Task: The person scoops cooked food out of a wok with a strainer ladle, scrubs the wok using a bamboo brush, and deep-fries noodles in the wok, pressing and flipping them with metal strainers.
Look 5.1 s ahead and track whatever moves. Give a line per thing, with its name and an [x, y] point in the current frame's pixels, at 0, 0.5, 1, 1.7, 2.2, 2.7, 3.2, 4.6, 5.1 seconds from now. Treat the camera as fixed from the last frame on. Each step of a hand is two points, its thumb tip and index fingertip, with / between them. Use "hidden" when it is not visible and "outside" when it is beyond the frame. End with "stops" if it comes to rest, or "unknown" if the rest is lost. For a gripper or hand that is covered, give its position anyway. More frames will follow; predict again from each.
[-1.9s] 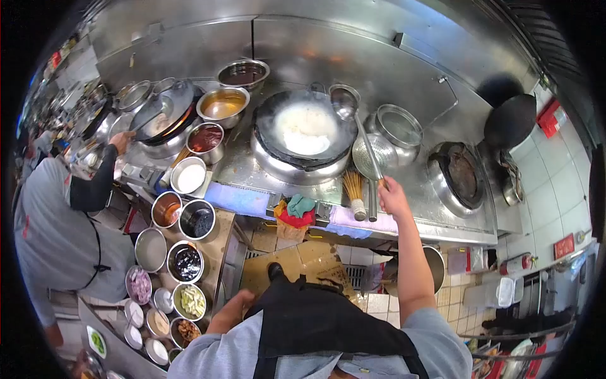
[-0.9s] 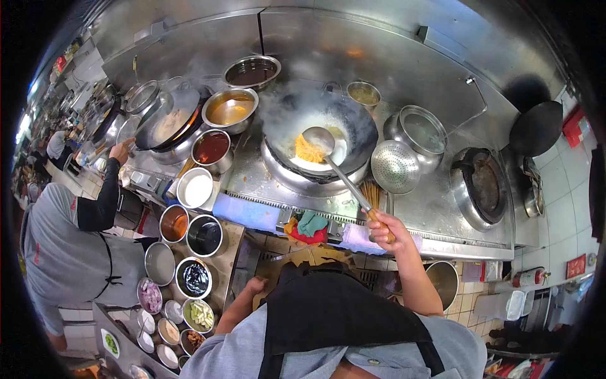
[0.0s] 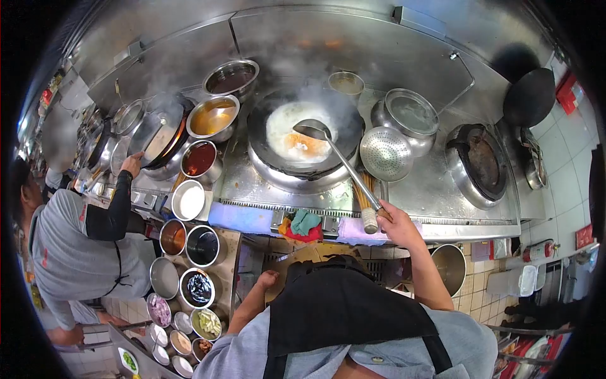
long metal ladle with wooden grip: [341, 159] [308, 158] [317, 144] [326, 148] [324, 151] [321, 152] [346, 145] [346, 142] [394, 186]
left hand: [278, 274]/[277, 276] [279, 270]/[279, 272] [274, 292]/[272, 292] [274, 276]/[275, 276] [272, 281]/[270, 280] [268, 281]/[269, 284] [277, 279]/[276, 278] [282, 268]/[282, 271] [318, 227]/[306, 204]
right hand: [381, 219]/[382, 202] [345, 206]/[346, 190] [345, 186]/[347, 170] [364, 191]/[360, 179] [362, 197]/[362, 185] [362, 198]/[361, 184] [354, 201]/[358, 203] [353, 202]/[358, 207] [389, 207]/[392, 210]

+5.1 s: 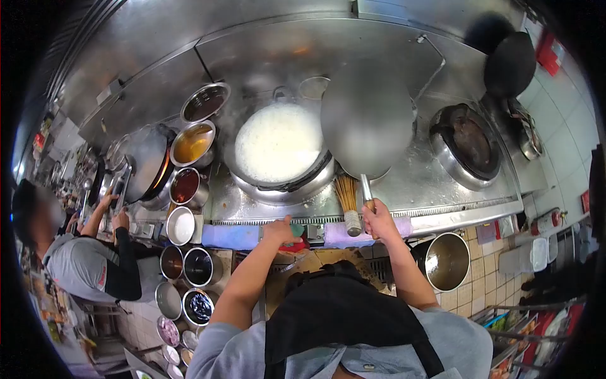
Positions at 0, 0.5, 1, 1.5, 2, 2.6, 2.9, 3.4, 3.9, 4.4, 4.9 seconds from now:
long metal ladle with wooden grip: [365, 186] [402, 137] [393, 117] [337, 128] [286, 165] [336, 140] [356, 150] [365, 170] [337, 175] [294, 181] [311, 162]
black wok with loop handles: [278, 142] [278, 142] [278, 142] [278, 142] [278, 142] [278, 142] [278, 142] [286, 139] [276, 151] [286, 152] [303, 142]
green cloth: [297, 230] [282, 229] [276, 312] [270, 293] [268, 316] [261, 282] [255, 201] [264, 190] [257, 205] [266, 209] [282, 194]
left hand: [299, 236]/[286, 215] [288, 237]/[278, 223] [281, 318]/[278, 315] [277, 301]/[272, 298] [273, 322]/[269, 322] [266, 281]/[268, 279] [249, 187]/[260, 196] [269, 182]/[272, 186] [261, 196]/[262, 199] [270, 200]/[271, 204] [286, 186]/[286, 190]
right hand: [363, 208]/[367, 210] [414, 189]/[418, 186] [408, 122]/[412, 125] [384, 152]/[364, 151] [328, 183]/[312, 186] [357, 201]/[360, 188] [367, 225]/[375, 206] [358, 253]/[369, 235] [338, 259]/[348, 238] [327, 248]/[329, 226] [337, 222]/[336, 201]

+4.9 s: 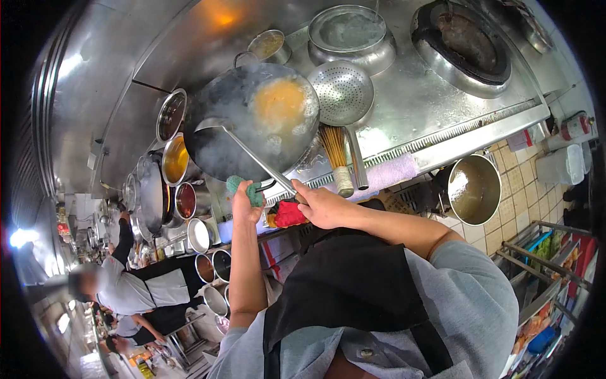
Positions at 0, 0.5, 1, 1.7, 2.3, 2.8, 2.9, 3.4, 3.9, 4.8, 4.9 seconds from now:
long metal ladle with wooden grip: [251, 153] [254, 146] [252, 141] [272, 101] [266, 82] [349, 49] [336, 46] [265, 104] [250, 175] [308, 108] [338, 119]
black wok with loop handles: [252, 123] [254, 120] [253, 114] [259, 82] [232, 143] [219, 142] [213, 144] [194, 168] [185, 174] [195, 168] [193, 168]
green cloth: [247, 190] [242, 187] [232, 181] [218, 141] [236, 209] [246, 181] [244, 181] [235, 190] [245, 230] [237, 188] [237, 188]
left hand: [248, 180]/[251, 183] [245, 178]/[248, 181] [237, 171]/[238, 176] [234, 148]/[227, 142] [234, 197]/[237, 198] [245, 171]/[249, 172] [241, 172]/[247, 174] [225, 179]/[237, 183] [246, 228]/[250, 224] [222, 177]/[240, 180] [229, 175]/[239, 180]
right hand: [303, 207]/[298, 181] [305, 205]/[301, 178] [304, 198]/[300, 172] [310, 190]/[310, 158] [321, 156]/[319, 129] [350, 48]/[348, 49] [338, 46]/[343, 47] [279, 133]/[268, 128] [277, 221]/[272, 215] [344, 179]/[342, 155] [371, 178]/[368, 158]

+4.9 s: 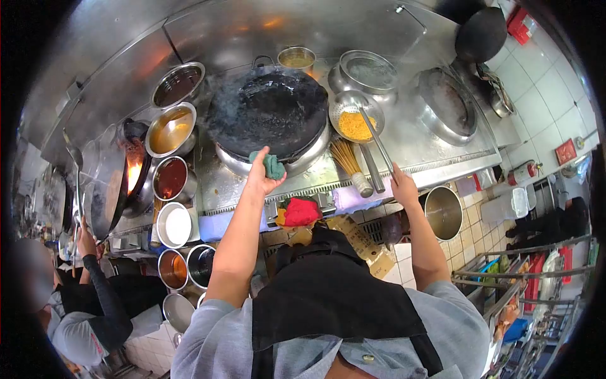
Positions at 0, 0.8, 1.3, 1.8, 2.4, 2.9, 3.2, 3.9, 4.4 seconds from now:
long metal ladle with wooden grip: [371, 131] [358, 121] stops
black wok with loop handles: [268, 112] [254, 110] [256, 109] [257, 110] [265, 109] [267, 94] [288, 85] [264, 118] [270, 114]
green cloth: [270, 165] [260, 160] [262, 161] [260, 159] [261, 159] [226, 129] [237, 121] [276, 171] [271, 159]
bamboo wok brush: [351, 168] [362, 132] [247, 95] [254, 94] [245, 118] [319, 107] [287, 121] [312, 15] [286, 18]
left hand: [268, 148]/[274, 158] [267, 148]/[272, 153] [271, 156]/[272, 158] [269, 154]/[270, 156] [267, 156]/[267, 159] [233, 134]/[225, 133] [242, 134]/[225, 120] [281, 166]/[281, 168] [277, 155]/[278, 158]
right hand: [394, 179]/[395, 163] [377, 166]/[379, 145] [256, 105]/[259, 97] [266, 99]/[267, 95] [262, 123]/[262, 119] [342, 123]/[343, 112] [305, 148]/[308, 131] [346, 46]/[344, 19] [297, 37]/[301, 23]

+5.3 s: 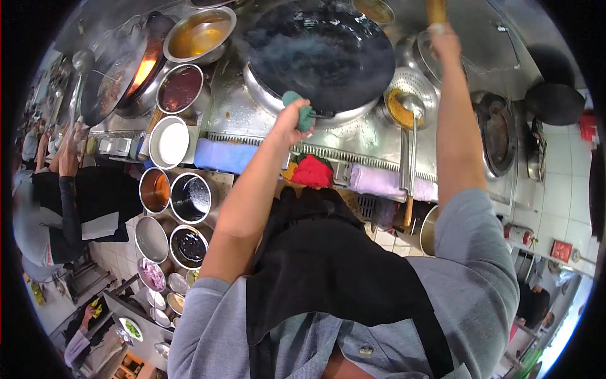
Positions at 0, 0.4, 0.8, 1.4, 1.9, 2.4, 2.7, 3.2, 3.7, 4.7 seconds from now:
long metal ladle with wooden grip: [414, 142] [414, 142] [420, 147] [490, 164] [503, 174] [463, 92] [461, 87] [473, 93] [491, 153] [474, 108]
green cloth: [300, 111] [317, 161] [303, 163] [309, 167] stops
bamboo wok brush: [437, 13] [395, 147] [414, 167] stops
perforated metal strainer with handle: [410, 99] [410, 99] [410, 99] [435, 122] [460, 75] [451, 67] [450, 63] [452, 67] [457, 69] [422, 115]
left hand: [307, 100]/[307, 107] [315, 177]/[311, 151] [369, 177]/[367, 155] [427, 172]/[426, 171] [461, 103]/[462, 108] [450, 92]/[451, 97] [446, 85]/[446, 89] [447, 92]/[445, 93] [446, 108]/[444, 108] [413, 162]/[417, 169]
right hand: [428, 31]/[435, 32] [400, 177]/[407, 158] [409, 204]/[418, 197] [477, 216]/[475, 209] [485, 223]/[489, 214] [463, 125]/[464, 123] [464, 124]/[465, 121] [469, 133]/[473, 128] [474, 210]/[475, 199] [487, 127]/[487, 130]

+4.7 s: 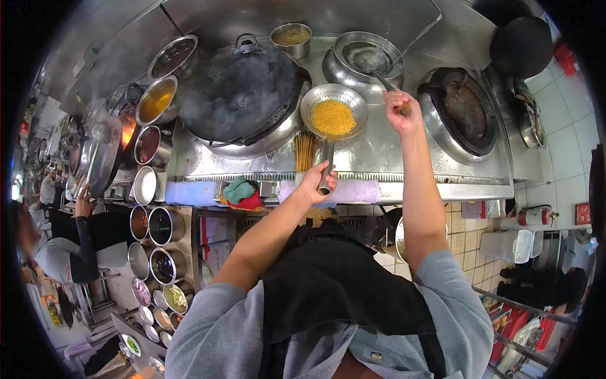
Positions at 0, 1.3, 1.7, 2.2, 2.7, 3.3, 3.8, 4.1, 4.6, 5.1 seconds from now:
long metal ladle with wooden grip: [382, 80] [383, 76] [385, 80] [416, 72] [422, 87] [416, 100] [416, 106] [419, 118] [346, 152] [342, 152]
perforated metal strainer with handle: [333, 113] [342, 96] [330, 108] [339, 89] [350, 107] [376, 86] [367, 93] [348, 111] [337, 117] [338, 109]
left hand: [327, 162]/[334, 168] [340, 169]/[338, 171] [336, 179]/[336, 181] [345, 153]/[342, 157] [349, 168]/[345, 173] [355, 194]/[353, 194] [348, 198]/[345, 196] [348, 182]/[341, 185] [334, 187]/[340, 198] [286, 222]/[294, 203]
right hand: [396, 91]/[398, 94] [415, 145]/[400, 134] [411, 156]/[404, 150] [449, 165]/[442, 154] [452, 183]/[440, 158] [445, 184]/[432, 163] [448, 187]/[434, 167] [430, 206]/[429, 184] [354, 223]/[361, 200] [329, 314]/[325, 317]

